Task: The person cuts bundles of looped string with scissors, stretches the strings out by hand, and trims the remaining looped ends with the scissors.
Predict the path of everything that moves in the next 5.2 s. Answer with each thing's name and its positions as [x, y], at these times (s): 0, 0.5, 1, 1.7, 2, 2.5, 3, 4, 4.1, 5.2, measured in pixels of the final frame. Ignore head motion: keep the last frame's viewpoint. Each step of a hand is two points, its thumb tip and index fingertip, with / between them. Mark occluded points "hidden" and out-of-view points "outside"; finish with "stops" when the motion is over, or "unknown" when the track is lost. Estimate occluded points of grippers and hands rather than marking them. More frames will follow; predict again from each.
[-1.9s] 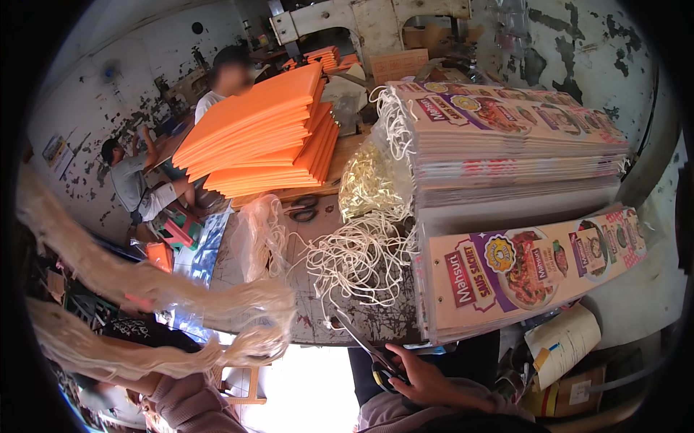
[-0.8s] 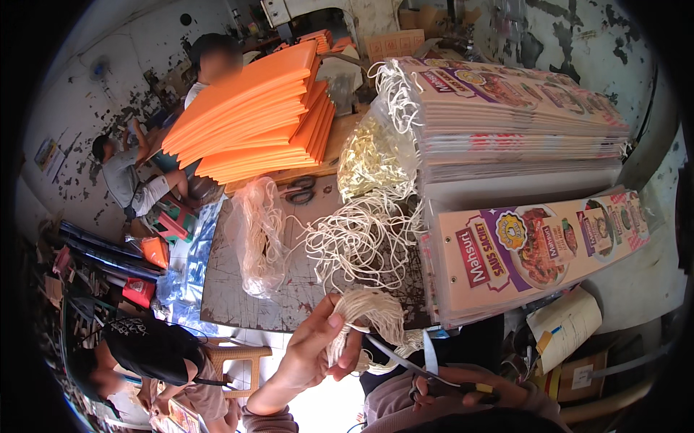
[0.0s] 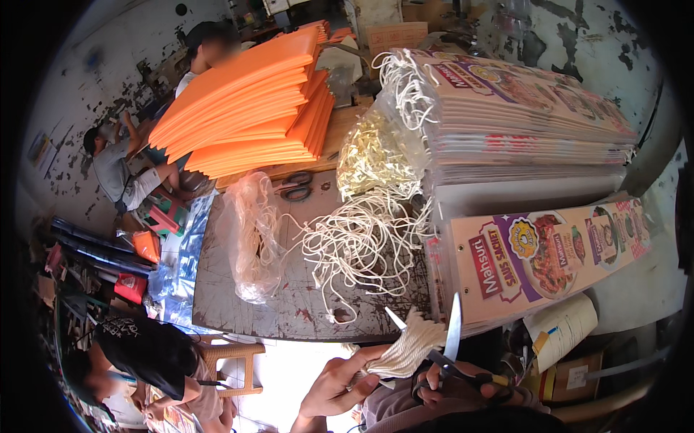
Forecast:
bundle of cream string: [407, 349] [417, 343] [426, 348] [444, 343] [448, 344] [445, 358] [425, 358] [436, 342] [436, 342] [429, 351]
large scissors with black and yellow handles: [447, 365] [449, 363] [457, 359] [470, 366] [480, 362] [479, 372] [464, 368] [467, 362] [467, 363] [457, 374]
left hand: [376, 379]/[385, 349] [413, 365]/[421, 354] [427, 376]/[419, 361] [448, 363]/[438, 353] [446, 366]/[441, 348] [456, 374]/[468, 341] [431, 377]/[443, 366] [449, 350]/[451, 363] [447, 349]/[448, 363] [437, 370]/[438, 365]
right hand: [484, 392]/[428, 378] [486, 386]/[438, 368] [491, 387]/[444, 364] [492, 399]/[457, 380] [499, 393]/[460, 376] [489, 394]/[447, 378] [498, 396]/[447, 383] [511, 388]/[446, 385] [512, 388]/[446, 385] [482, 410]/[448, 391]

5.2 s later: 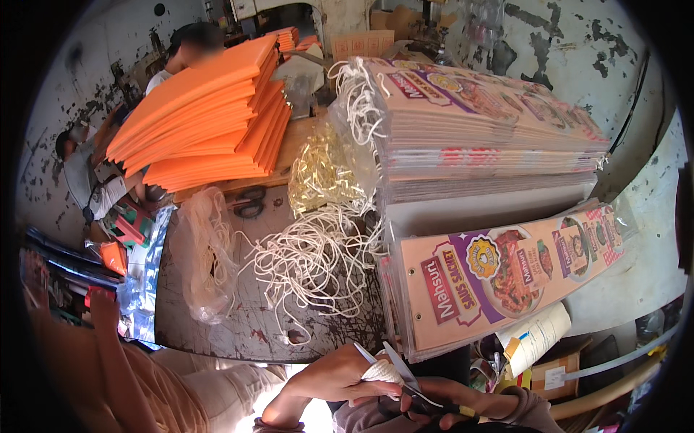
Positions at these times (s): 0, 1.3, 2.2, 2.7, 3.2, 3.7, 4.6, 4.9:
bundle of cream string: [382, 373] [378, 377] [365, 376] [359, 379] [355, 373] [366, 378] [381, 383] [373, 378]
large scissors with black and yellow handles: [415, 394] [405, 391] [393, 396] [396, 400] [395, 401] [396, 396] [404, 392] [404, 392]
left hand: [391, 393]/[392, 387] [384, 398]/[389, 390] [364, 398]/[374, 390] [352, 397]/[364, 391] [354, 395]/[367, 389] [365, 399]/[375, 389] [372, 392]/[388, 373] [367, 388]/[381, 372]
right hand: [444, 429]/[408, 410] [435, 422]/[396, 411] [411, 431]/[392, 413] outside/[394, 416] outside/[393, 419] [415, 432]/[394, 416] [426, 423]/[399, 416] [421, 424]/[399, 414]

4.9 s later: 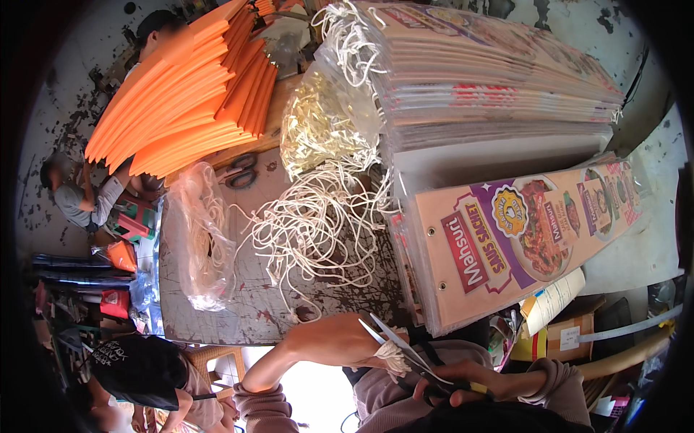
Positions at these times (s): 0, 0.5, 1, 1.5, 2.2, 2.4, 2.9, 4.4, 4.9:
bundle of cream string: [391, 356] [396, 364] [395, 364] [396, 364] [380, 369] [356, 372] [329, 377] [358, 380] [361, 380]
large scissors with black and yellow handles: [425, 370] [419, 373] [416, 374] [419, 378] [415, 371] [410, 363] [360, 359] [330, 278] [329, 273]
left hand: [386, 369]/[399, 349] [391, 371]/[399, 355] [392, 372]/[397, 361] [394, 376]/[396, 369] [378, 381]/[392, 367] [366, 389]/[375, 378] [296, 402]/[336, 386] [365, 399]/[367, 395] [373, 398]/[374, 394]
right hand: [445, 405]/[422, 394] [447, 402]/[415, 391] [443, 403]/[413, 394] [442, 403]/[413, 392] [431, 408]/[413, 389] [415, 395]/[410, 363] [375, 382]/[369, 327] [345, 302]/[349, 278] [351, 294]/[348, 273]

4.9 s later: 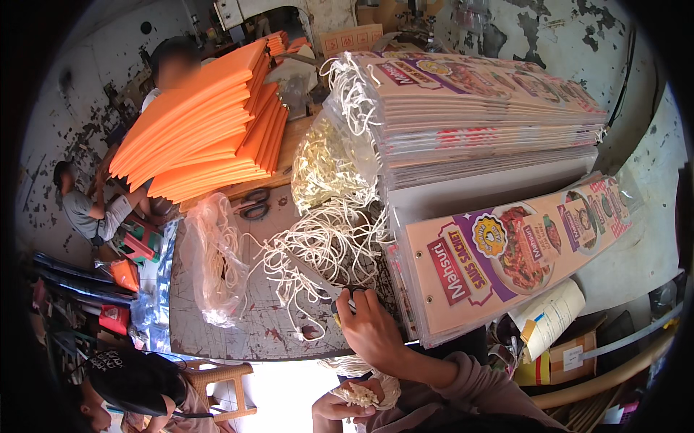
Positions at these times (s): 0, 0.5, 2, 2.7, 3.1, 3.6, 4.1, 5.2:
bundle of cream string: [361, 393] [357, 400] [384, 371] stops
left hand: [372, 410]/[374, 407] [365, 408]/[368, 406] outside/[433, 422] outside/[434, 415] outside/[439, 414] outside/[435, 417] outside/[440, 415] [157, 387]/[177, 390]
right hand: [353, 315]/[351, 295] [344, 348]/[341, 332] [417, 428]/[389, 412] [422, 430]/[394, 423] [424, 429]/[393, 421] [427, 421]/[397, 418] [427, 422]/[398, 419] [563, 339]/[559, 335]

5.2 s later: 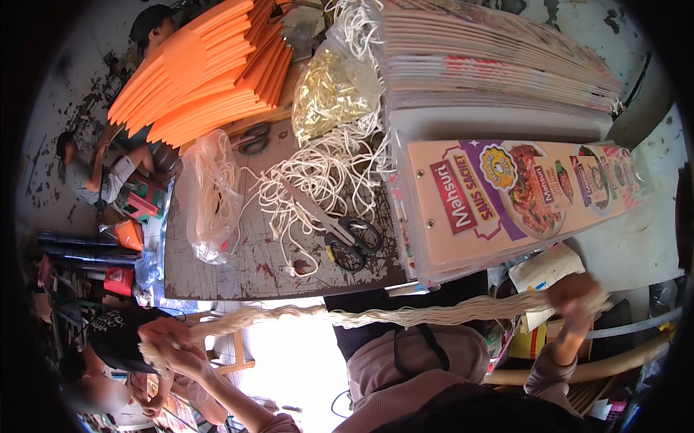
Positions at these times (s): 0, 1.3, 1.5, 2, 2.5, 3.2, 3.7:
bundle of cream string: [374, 317] [384, 297] [420, 310] [482, 341] [495, 316] [475, 315] [333, 311]
left hand: [146, 337]/[165, 339] [181, 388]/[187, 381] [329, 383]/[335, 383] [386, 364]/[409, 344] [378, 368]/[390, 344] [346, 368]/[361, 367] [204, 339]/[245, 353]
right hand: [565, 303]/[561, 298] [602, 298]/[593, 299] [602, 338]/[601, 325] [631, 373]/[627, 358] [656, 256]/[636, 280] [648, 229]/[636, 252] [522, 343]/[525, 329]

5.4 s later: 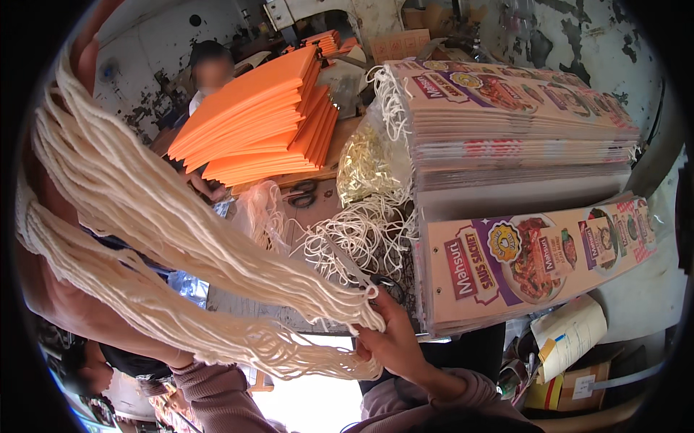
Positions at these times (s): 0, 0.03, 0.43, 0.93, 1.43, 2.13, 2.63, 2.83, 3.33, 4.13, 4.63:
bundle of cream string: [201, 260] [201, 261] [203, 278] [188, 255] [203, 325] [189, 313] [330, 305] [331, 297] [327, 330] [333, 353] [382, 363]
right hand: [347, 325]/[352, 305] [348, 324]/[353, 306] [366, 343]/[360, 328] [360, 332]/[355, 320] [344, 371]/[359, 294] [342, 360]/[334, 333] [423, 375]/[424, 370] [440, 381]/[447, 368] [441, 378]/[441, 360] [440, 378]/[438, 360] [513, 378]/[523, 360]

